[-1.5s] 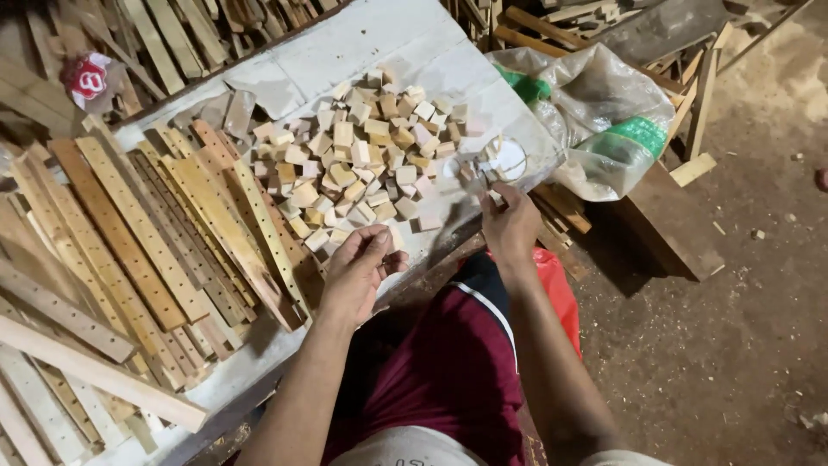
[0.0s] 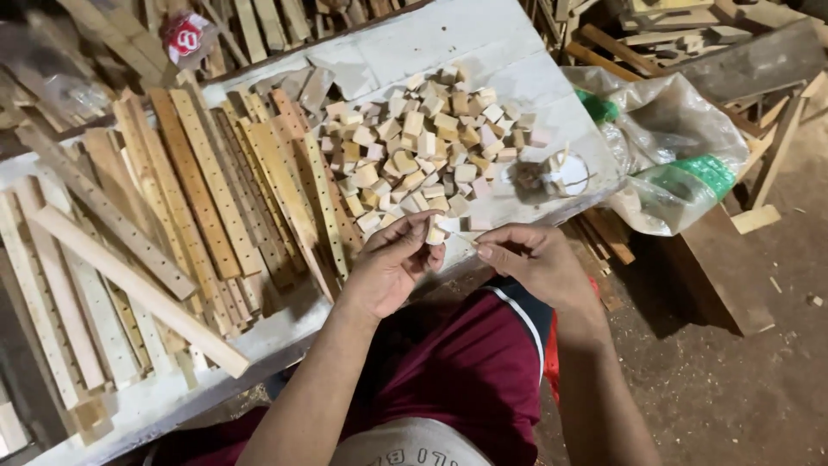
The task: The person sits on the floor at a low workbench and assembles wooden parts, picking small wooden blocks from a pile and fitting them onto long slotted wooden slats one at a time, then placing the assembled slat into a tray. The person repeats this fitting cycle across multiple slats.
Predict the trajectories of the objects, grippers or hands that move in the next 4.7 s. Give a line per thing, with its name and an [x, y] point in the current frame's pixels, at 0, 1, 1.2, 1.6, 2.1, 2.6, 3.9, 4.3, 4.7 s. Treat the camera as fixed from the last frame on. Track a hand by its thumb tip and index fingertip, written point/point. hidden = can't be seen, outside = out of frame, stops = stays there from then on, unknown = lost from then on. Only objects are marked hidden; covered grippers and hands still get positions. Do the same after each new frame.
thin glue applicator stick: [470, 241] [459, 254] [461, 255] [468, 224] [477, 212] [498, 204] [522, 184] [517, 184] [523, 187]
left hand: [418, 228]/[435, 214] [417, 229]/[433, 214] [415, 228]/[434, 214] [424, 240]/[424, 225] [430, 256]/[421, 246] [420, 241]/[408, 222] [426, 220]/[432, 195] [426, 225]/[427, 197] [445, 238]/[424, 205]
right hand: [481, 247]/[477, 245] [465, 270]/[470, 252] [466, 273]/[472, 255] [482, 243]/[483, 234] [481, 228]/[485, 229] [497, 218]/[502, 219] [528, 195]/[518, 199] [520, 201]/[517, 205] [515, 200]/[519, 199]

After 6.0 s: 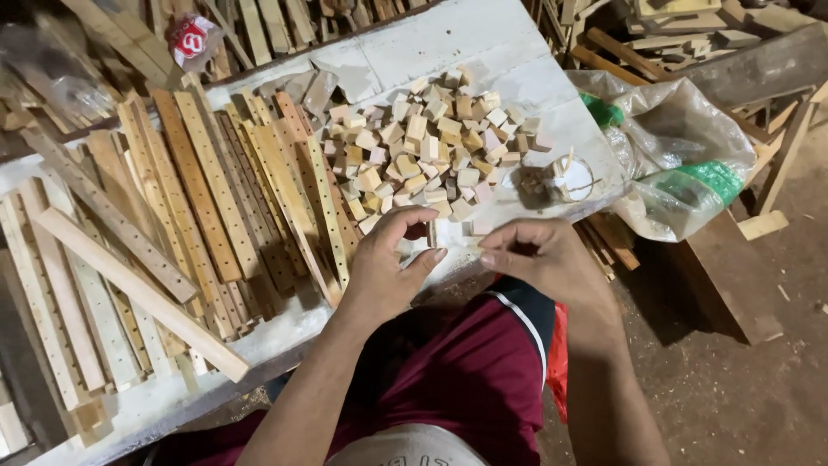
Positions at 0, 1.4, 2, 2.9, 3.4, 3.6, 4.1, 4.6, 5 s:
thin glue applicator stick: [471, 243] [540, 199] [529, 214] stops
pale wooden block: [437, 233] [444, 236] [440, 236] [203, 282] [152, 289] [189, 294] [197, 329] [197, 348] [172, 363]
long pale wooden slat: [142, 294] [142, 294] [142, 294] [132, 307] [57, 378] [65, 384] [95, 415] [119, 401] [120, 399]
left hand: [440, 256]/[432, 219] [450, 253]/[434, 222] [445, 257]/[429, 224] [150, 277]/[128, 294] [91, 341]/[98, 338] [113, 358]/[134, 336] [151, 388]/[133, 353] [152, 404]/[136, 352] [143, 407]/[139, 355]
right hand: [479, 262]/[478, 249] [533, 216]/[540, 212] [484, 233]/[472, 249] [220, 281]/[220, 293] [174, 289]/[174, 303] [208, 291]/[213, 299] [202, 338]/[217, 324] [207, 371]/[221, 342] [218, 358]/[223, 342]

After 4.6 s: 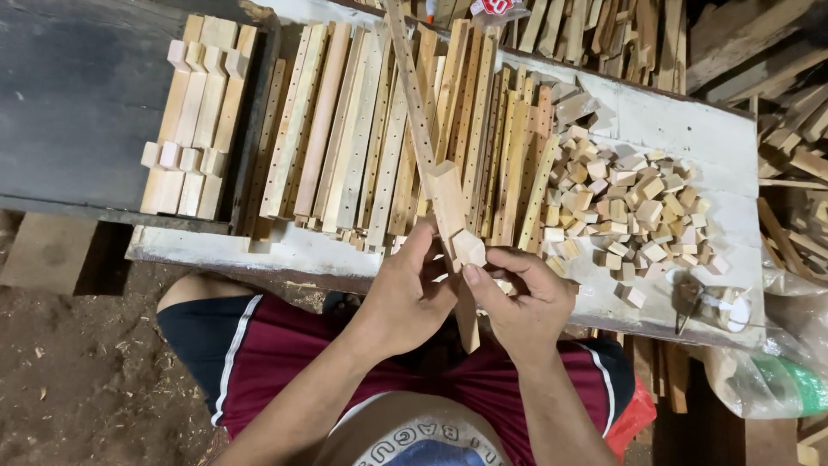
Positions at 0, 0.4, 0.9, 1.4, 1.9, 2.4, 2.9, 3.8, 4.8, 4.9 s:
pale wooden block: [468, 250] [463, 250] [459, 252] [457, 252] [460, 247] [455, 248] [456, 250] [460, 247] [405, 187] [403, 182]
long pale wooden slat: [457, 256] [457, 255] [460, 254] [458, 255] [457, 260] [464, 258] [467, 262] [471, 258] [427, 224] [430, 223]
left hand: [459, 273]/[460, 226] [474, 273]/[463, 230] [468, 267]/[455, 235] [467, 269]/[456, 238] [470, 273]/[443, 227] [472, 263]/[457, 226] [476, 261]/[468, 228] [480, 258]/[468, 232] [433, 199]/[415, 184] [440, 193]/[396, 170]
right hand: [466, 273]/[491, 258] [471, 267]/[486, 258] [466, 264]/[473, 257] [460, 263]/[467, 257] [464, 254]/[463, 249] [461, 256]/[462, 277] [460, 264]/[465, 267] [466, 258]/[463, 267] [449, 314]/[464, 286] [451, 301]/[451, 295]

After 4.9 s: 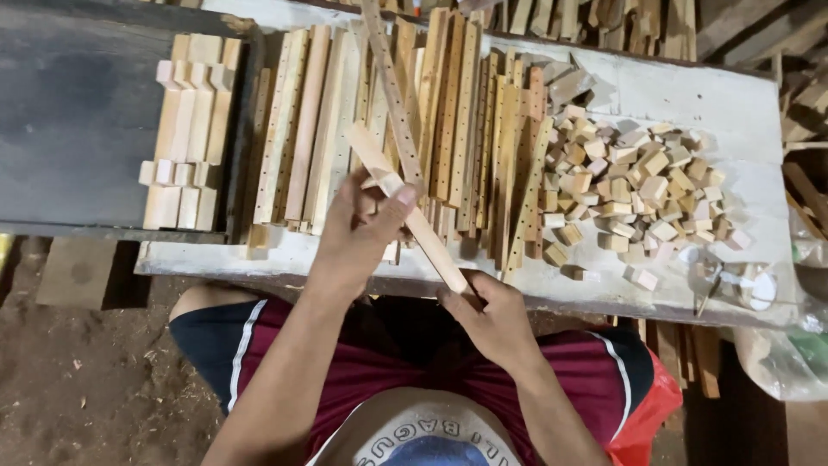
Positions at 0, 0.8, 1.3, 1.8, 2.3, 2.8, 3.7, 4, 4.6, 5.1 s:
pinkish wooden block: [573, 272] hidden hidden [596, 268] [576, 266] [509, 273] [495, 275] [492, 272] [500, 272] [490, 276]
pale wooden block: [388, 181] [414, 340] [533, 351] [566, 367] [566, 364] hidden hidden hidden hidden hidden
long pale wooden slat: [414, 220] [432, 250] [498, 274] [534, 297] [529, 291] [510, 287] [501, 287] [499, 286] [501, 296] [499, 288]
left hand: [414, 190]/[377, 170] [435, 277]/[421, 265] [496, 251]/[486, 229] [525, 268]/[525, 241] [519, 269]/[522, 237] [491, 291]/[516, 243] [510, 290]/[506, 267] [508, 287]/[504, 268] [507, 290]/[494, 241] [496, 289]/[493, 251]
right hand: [449, 297]/[450, 290] [491, 275]/[500, 252] [559, 294]/[556, 291] [606, 288]/[612, 272] [561, 281]/[576, 261] [502, 284]/[528, 283] [509, 280]/[511, 284] [506, 277]/[504, 282] [499, 292]/[512, 285] [502, 280]/[505, 279]

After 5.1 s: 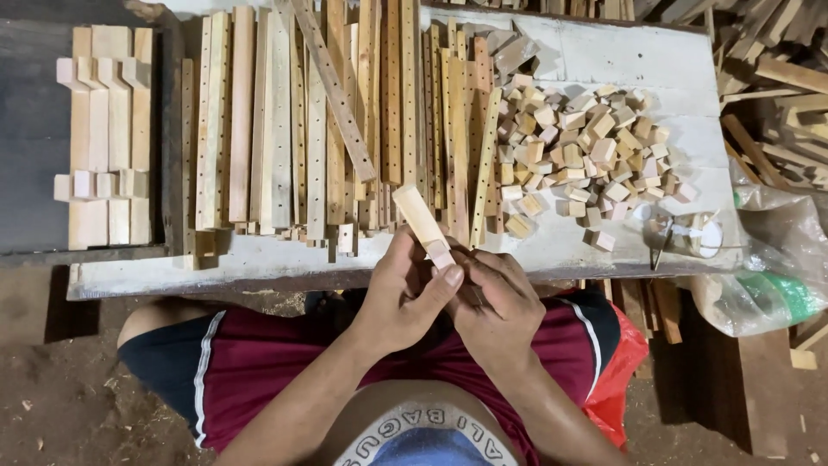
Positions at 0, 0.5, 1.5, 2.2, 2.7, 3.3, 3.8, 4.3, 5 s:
pinkish wooden block: [441, 256] [439, 252] [436, 253] [444, 245] [445, 240] [440, 242] [445, 223] [437, 222] [431, 221]
left hand: [447, 269]/[441, 231] [446, 267]/[441, 232] [443, 266]/[438, 233] [450, 261]/[443, 217] [455, 254]/[445, 221] [448, 257]/[445, 221] [413, 208]/[441, 206] [452, 230]/[427, 206] [444, 232]/[441, 215]
right hand: [451, 260]/[454, 258] [455, 255]/[454, 256] [452, 256]/[452, 263] [444, 261]/[452, 261] [452, 249]/[452, 252] [454, 245]/[451, 259] [443, 247]/[454, 230] [447, 242]/[449, 233] [434, 252]/[444, 238]

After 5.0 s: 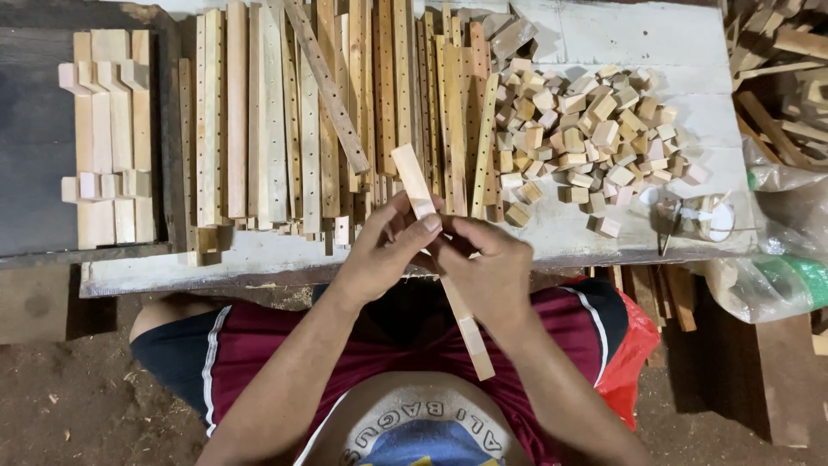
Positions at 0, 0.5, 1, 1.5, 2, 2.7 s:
pinkish wooden block: [424, 210] [431, 163] [421, 157] [424, 185] [386, 145] [44, 116]
pale wooden block: [472, 338] [446, 315] [445, 316] [465, 308] [435, 301] [166, 277]
long pale wooden slat: [444, 261] [439, 249] [434, 239] [439, 229] [411, 222] [120, 200]
left hand: [436, 221]/[436, 204] [397, 125]/[442, 161] [420, 171]/[418, 168] [427, 198]/[425, 170] [400, 151]/[398, 148] [133, 214]/[136, 205]
right hand: [428, 241]/[437, 226] [443, 241]/[446, 263] [441, 236]/[444, 238] [431, 195]/[435, 208] [431, 229]/[436, 243] [190, 248]/[196, 225]

